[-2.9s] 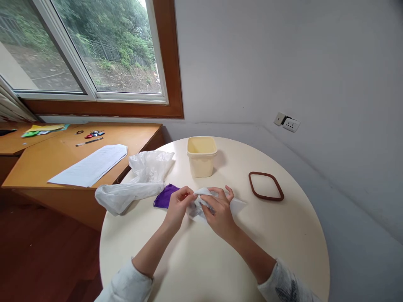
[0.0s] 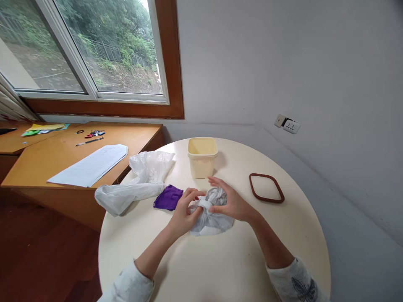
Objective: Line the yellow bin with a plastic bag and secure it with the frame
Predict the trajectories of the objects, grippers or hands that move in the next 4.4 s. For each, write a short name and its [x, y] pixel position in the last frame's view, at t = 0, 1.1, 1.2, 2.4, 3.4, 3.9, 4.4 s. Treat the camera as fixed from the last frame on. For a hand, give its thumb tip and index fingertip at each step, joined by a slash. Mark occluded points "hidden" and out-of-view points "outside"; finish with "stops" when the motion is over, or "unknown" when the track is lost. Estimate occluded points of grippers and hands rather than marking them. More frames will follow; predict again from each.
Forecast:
small knotted white trash bag: [212, 212] [245, 153] [246, 145] [244, 157] stops
purple cloth: [168, 198] [168, 198] [168, 198] [172, 198] [197, 146] [194, 174] [194, 174]
yellow plastic bin: [203, 157] [203, 157] [203, 157] [203, 157] [203, 157] [202, 176] [201, 234]
left hand: [199, 206]/[207, 198] [200, 202]/[203, 189] [199, 203]/[203, 190] [170, 209]/[177, 208] [176, 189]/[176, 187] [191, 205]/[167, 176] [194, 267]/[188, 232]
right hand: [211, 210]/[210, 177] [255, 139]/[255, 139] [256, 133]/[256, 132] [201, 209]/[193, 202] [203, 152]/[201, 145] [209, 196]/[205, 199] [221, 264]/[209, 274]

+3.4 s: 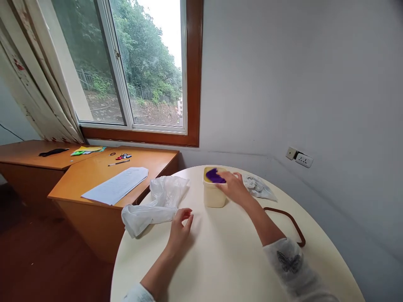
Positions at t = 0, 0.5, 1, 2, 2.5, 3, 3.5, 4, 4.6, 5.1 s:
purple cloth: [215, 176] [211, 201] [211, 201] [215, 221] [216, 229] [206, 262] [211, 291] [215, 273] [215, 266] [211, 264]
yellow plastic bin: [215, 187] [218, 204] [217, 265] outside outside [228, 300] outside outside [226, 263] [226, 278]
left hand: [193, 214]/[193, 212] [207, 232]/[188, 201] [210, 301]/[208, 255] outside/[199, 284] outside/[211, 286] outside/[206, 271] outside/[212, 274] outside/[218, 277] [202, 301]/[200, 253] outside/[195, 275]
right hand: [220, 181]/[218, 175] [225, 225]/[220, 228] [237, 301]/outside unknown

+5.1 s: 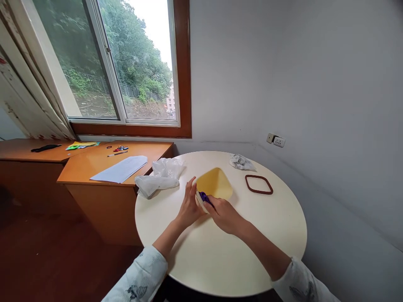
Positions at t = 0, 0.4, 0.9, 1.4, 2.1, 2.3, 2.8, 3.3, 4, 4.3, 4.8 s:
purple cloth: [205, 198] [203, 199] [216, 204] [215, 204] [195, 192] [199, 196] [203, 195] [209, 192] [211, 208] [216, 204] [214, 201]
yellow plastic bin: [213, 189] [216, 198] [215, 196] [213, 194] [206, 183] [208, 186] [211, 191] [212, 193] [211, 192] stops
left hand: [212, 206]/[195, 183] [213, 217]/[202, 190] [213, 215]/[201, 186] [212, 214]/[197, 182] [202, 198]/[185, 181] [202, 198]/[189, 182] [208, 208]/[198, 183] [211, 209]/[202, 185] [209, 207]/[195, 183] [209, 208]/[194, 182] [208, 208]/[191, 180]
right hand: [206, 203]/[204, 207] [205, 214]/[202, 212] [222, 212]/[221, 216] [219, 207]/[216, 208] [195, 195]/[197, 198] [196, 198]/[196, 202] [206, 210]/[203, 208] [211, 208]/[210, 206] [215, 215]/[209, 217] [225, 210]/[214, 207] [223, 202]/[214, 202]

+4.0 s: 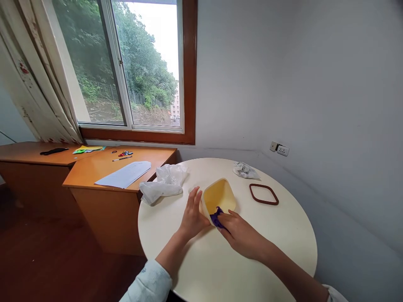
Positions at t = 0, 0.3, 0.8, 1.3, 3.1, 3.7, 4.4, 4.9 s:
purple cloth: [217, 218] [222, 214] [220, 211] [218, 207] hidden [212, 212] [215, 218] [211, 211]
right hand: [222, 226]/[215, 229] [231, 221]/[220, 218] [230, 213]/[219, 212] [215, 211]/[214, 212] unknown

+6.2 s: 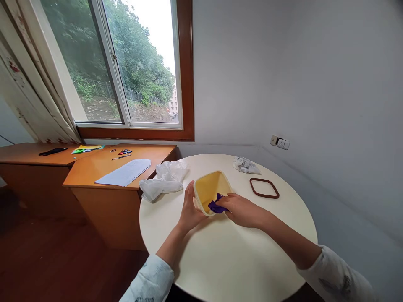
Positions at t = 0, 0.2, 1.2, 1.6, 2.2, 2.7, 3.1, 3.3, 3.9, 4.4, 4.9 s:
purple cloth: [218, 205] [217, 205] [207, 203] [209, 205] [210, 193] [226, 206] [221, 206] [218, 204] [201, 202] [214, 199] [219, 200]
yellow plastic bin: [212, 193] [213, 193] [215, 190] [214, 192] [220, 198] [219, 198] [217, 195] [214, 193] [211, 189] [217, 196] [221, 198]
left hand: [213, 211]/[193, 182] [212, 211]/[194, 182] [210, 206]/[195, 186] [212, 209]/[195, 184] [216, 215]/[204, 188] [217, 214]/[203, 186] [215, 212]/[201, 185] [213, 210]/[197, 184] [207, 203]/[192, 185] [217, 213]/[204, 188] [218, 215]/[207, 189]
right hand: [228, 210]/[215, 211] [224, 209]/[213, 210] [203, 207]/[206, 214] [210, 207]/[212, 216] [210, 214]/[204, 204] [233, 214]/[227, 212] [228, 213]/[220, 204] [228, 207]/[219, 205] [202, 207]/[200, 203] [218, 206]/[218, 208] unknown

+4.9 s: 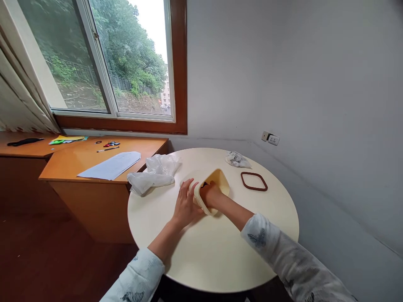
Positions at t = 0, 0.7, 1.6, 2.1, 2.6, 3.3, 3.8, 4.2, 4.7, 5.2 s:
purple cloth: [209, 193] [217, 195] [194, 166] [194, 207] [229, 176] [216, 172] [192, 197] [231, 183] [248, 188] [248, 188]
yellow plastic bin: [212, 191] [206, 185] [202, 186] [197, 178] [199, 181] [195, 178] [193, 177] [192, 177] [205, 172] [219, 162]
left hand: [208, 207]/[198, 182] [205, 202]/[189, 178] [204, 201]/[187, 177] [194, 193]/[180, 175] [201, 201]/[182, 175] [203, 197]/[183, 175] unknown

